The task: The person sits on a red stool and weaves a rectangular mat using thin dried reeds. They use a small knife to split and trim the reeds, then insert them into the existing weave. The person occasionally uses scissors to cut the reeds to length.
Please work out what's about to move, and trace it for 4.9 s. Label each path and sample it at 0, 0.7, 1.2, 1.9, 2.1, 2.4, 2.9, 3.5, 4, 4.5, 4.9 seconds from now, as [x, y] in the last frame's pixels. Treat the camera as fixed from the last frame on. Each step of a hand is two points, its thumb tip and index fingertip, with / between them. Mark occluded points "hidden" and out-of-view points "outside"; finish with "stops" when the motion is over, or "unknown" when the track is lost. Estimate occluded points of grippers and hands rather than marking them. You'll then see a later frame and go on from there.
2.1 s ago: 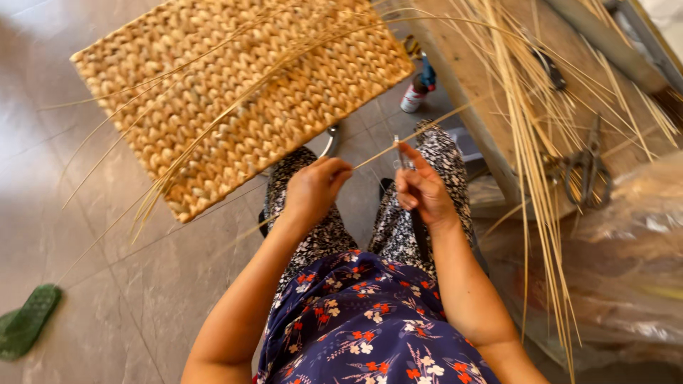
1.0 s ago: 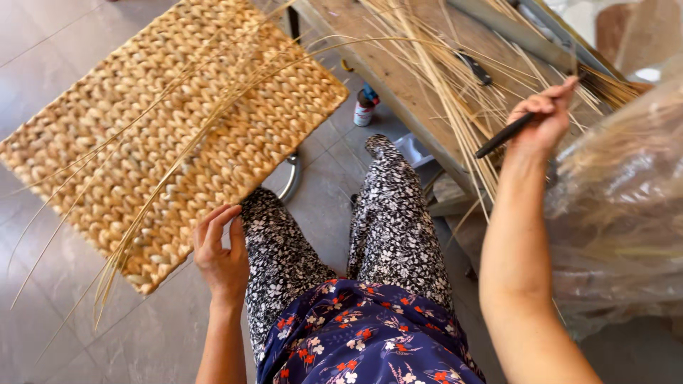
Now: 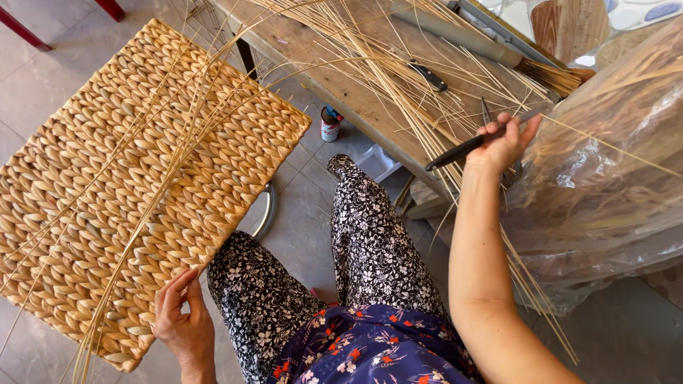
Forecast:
black-handled knife: [486, 138] [481, 95] [464, 92] [384, 205] [364, 233] [362, 231] [365, 234] [368, 234] [373, 238] [370, 252] [364, 243]
thin dried reed: [555, 122] [540, 45] [526, 55] hidden hidden hidden hidden hidden hidden hidden hidden
long dried reed: hidden hidden hidden [144, 200] [144, 200] [146, 200] [162, 215] [56, 229] outside outside [349, 261]
left hand: [193, 277]/[192, 270] [197, 280]/[196, 273] [201, 277]/[200, 270] [145, 212]/[137, 206] [154, 202]/[150, 204] [147, 203]/[145, 205] [170, 212]/[168, 210] [77, 210]/[76, 209] outside outside outside
right hand: [521, 120]/[541, 116] [507, 63]/[532, 47] [491, 66]/[513, 54] [376, 162]/[367, 158] [350, 195]/[337, 188] [349, 197]/[336, 190] [349, 199]/[337, 191] [354, 202]/[340, 194] [358, 204]/[345, 197] [368, 208]/[344, 198] [381, 178]/[346, 170]

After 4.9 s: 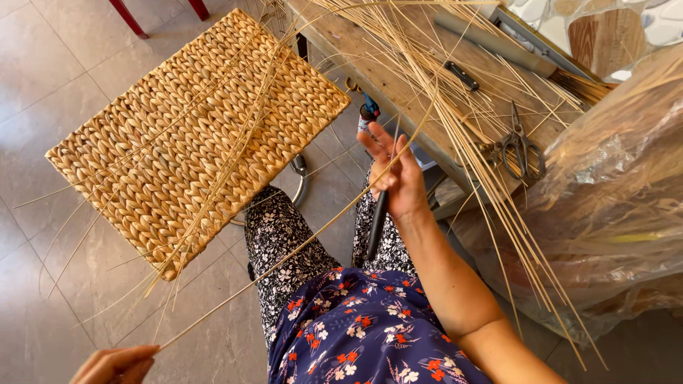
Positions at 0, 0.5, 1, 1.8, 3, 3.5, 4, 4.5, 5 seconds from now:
black-handled knife: [383, 195] [407, 190] [393, 222] [355, 222] [346, 245] [367, 231] [363, 238] stops
long dried reed: [368, 189] [395, 175] [409, 184] [377, 181] [316, 188] [309, 200] [317, 210] [317, 209] [313, 205]
left hand: [152, 350]/[148, 347] [216, 354]/[215, 349] [287, 195]/[283, 180] [300, 186]/[294, 168] [327, 177]/[326, 165] [320, 211]/[321, 188] [330, 222]/[329, 194] [328, 221]/[329, 194] [325, 215]/[327, 193]
right hand: [406, 137]/[376, 128] [433, 146]/[420, 143] [397, 180]/[387, 181] [351, 184]/[341, 186] [327, 221]/[319, 229] [358, 221]/[348, 196] [372, 214]/[341, 179] [372, 216]/[342, 186] [370, 216]/[341, 184]

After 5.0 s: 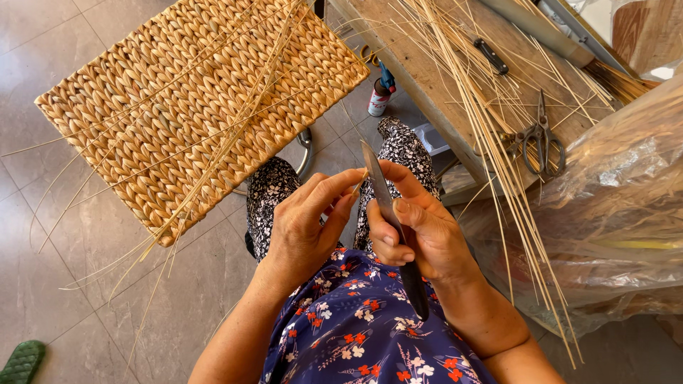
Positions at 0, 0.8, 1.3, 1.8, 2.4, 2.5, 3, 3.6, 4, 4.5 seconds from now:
black-handled knife: [396, 228] [389, 226] [390, 228] [397, 232] [412, 217] [409, 221] [407, 220] [402, 226] stops
long dried reed: [357, 186] [359, 171] [360, 171] [358, 169] [368, 163] [365, 166] [364, 162] [358, 161] stops
left hand: [354, 196]/[361, 173] [351, 185]/[351, 167] [353, 185]/[354, 171] [352, 186]/[356, 171] [353, 190]/[360, 171] [351, 190]/[361, 171] [353, 188]/[361, 174] [352, 180]/[357, 167] stops
right hand: [406, 201]/[376, 165] [396, 197]/[367, 162] [392, 194]/[366, 163] [395, 192]/[365, 163] [409, 180]/[378, 150] [404, 182]/[371, 156] [402, 179]/[370, 157] [391, 184]/[361, 162] [394, 182]/[365, 159] [390, 185]/[360, 162]

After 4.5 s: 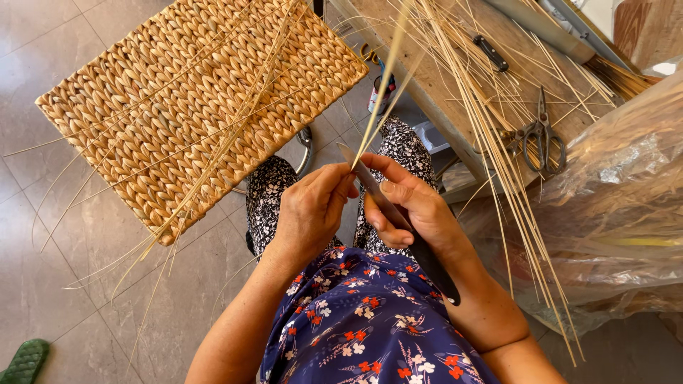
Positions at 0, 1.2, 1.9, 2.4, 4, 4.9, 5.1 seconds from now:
black-handled knife: [401, 224] [415, 211] [412, 216] [408, 216] [559, 178] [274, 234] [327, 224]
long dried reed: [356, 160] [369, 150] [366, 150] [365, 151] [349, 94] [220, 108] [292, 125]
left hand: [349, 182]/[355, 168] [346, 179]/[359, 162] [355, 173]/[361, 159] [347, 177]/[358, 162] [289, 197]/[300, 171] [183, 237]/[175, 221] [270, 213]/[268, 193]
right hand: [389, 185]/[358, 162] [409, 170]/[375, 145] [400, 173]/[369, 150] [400, 173]/[369, 150] outside [237, 248]/[202, 167] [300, 215]/[280, 168]

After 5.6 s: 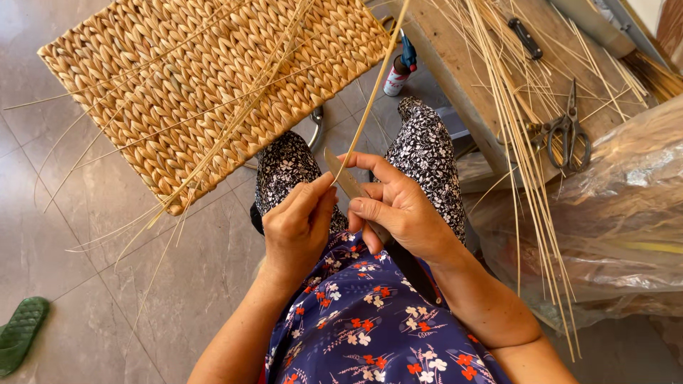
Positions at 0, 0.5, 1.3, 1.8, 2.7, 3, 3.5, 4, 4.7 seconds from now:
black-handled knife: [379, 227] [384, 227] [384, 218] [383, 220] [384, 223] [389, 219] [393, 215] [390, 222] [412, 208]
long dried reed: [369, 107] [376, 112] [384, 119] [382, 121] [384, 122] [393, 126] [402, 134] [404, 132] [406, 151]
left hand: [330, 190]/[332, 172] [333, 199]/[340, 175] [331, 207]/[343, 185] [348, 195]/[352, 178] [349, 194]/[352, 177] [346, 200]/[351, 181] [351, 218]/[349, 179] [348, 202]/[356, 182] [322, 229]/[331, 207]
right hand: [354, 203]/[342, 163] [358, 196]/[349, 170] [363, 186]/[359, 169] [360, 190]/[357, 169] [363, 189]/[362, 176] [369, 184]/[366, 170] [376, 180]/[373, 169] [368, 190]/[365, 182] [398, 170]/[392, 164]

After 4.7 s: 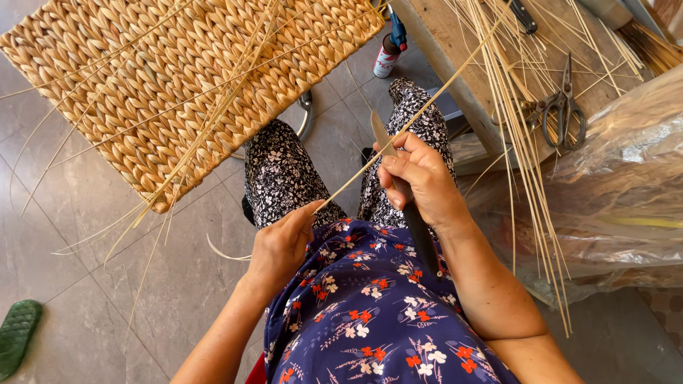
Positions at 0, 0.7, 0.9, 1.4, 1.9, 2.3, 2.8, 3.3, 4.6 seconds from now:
black-handled knife: [403, 194] [390, 204] [397, 201] [416, 186] [406, 191] [444, 171] [485, 150] [501, 135] [444, 166]
long dried reed: [395, 137] [393, 130] [391, 134] [376, 158] [377, 154] [374, 163] [366, 168] [261, 177] [419, 138]
thin pale reed shaving: hidden hidden hidden hidden [356, 204] [345, 220] [321, 245] [345, 186] [288, 235]
left hand: [313, 220]/[321, 197] [345, 183]/[349, 171] [331, 198]/[338, 184] [303, 214]/[310, 202] [334, 198]/[340, 187] [280, 229]/[291, 217] [233, 248]/[244, 237] [223, 239]/[235, 229] [407, 177]/[403, 132]
right hand: [387, 156]/[381, 150] [371, 168]/[362, 162] [380, 162]/[371, 158] [400, 149]/[392, 141] [387, 157]/[378, 150] [432, 131]/[422, 126] [481, 109]/[470, 103] [503, 98]/[495, 90] [424, 156]/[420, 157]

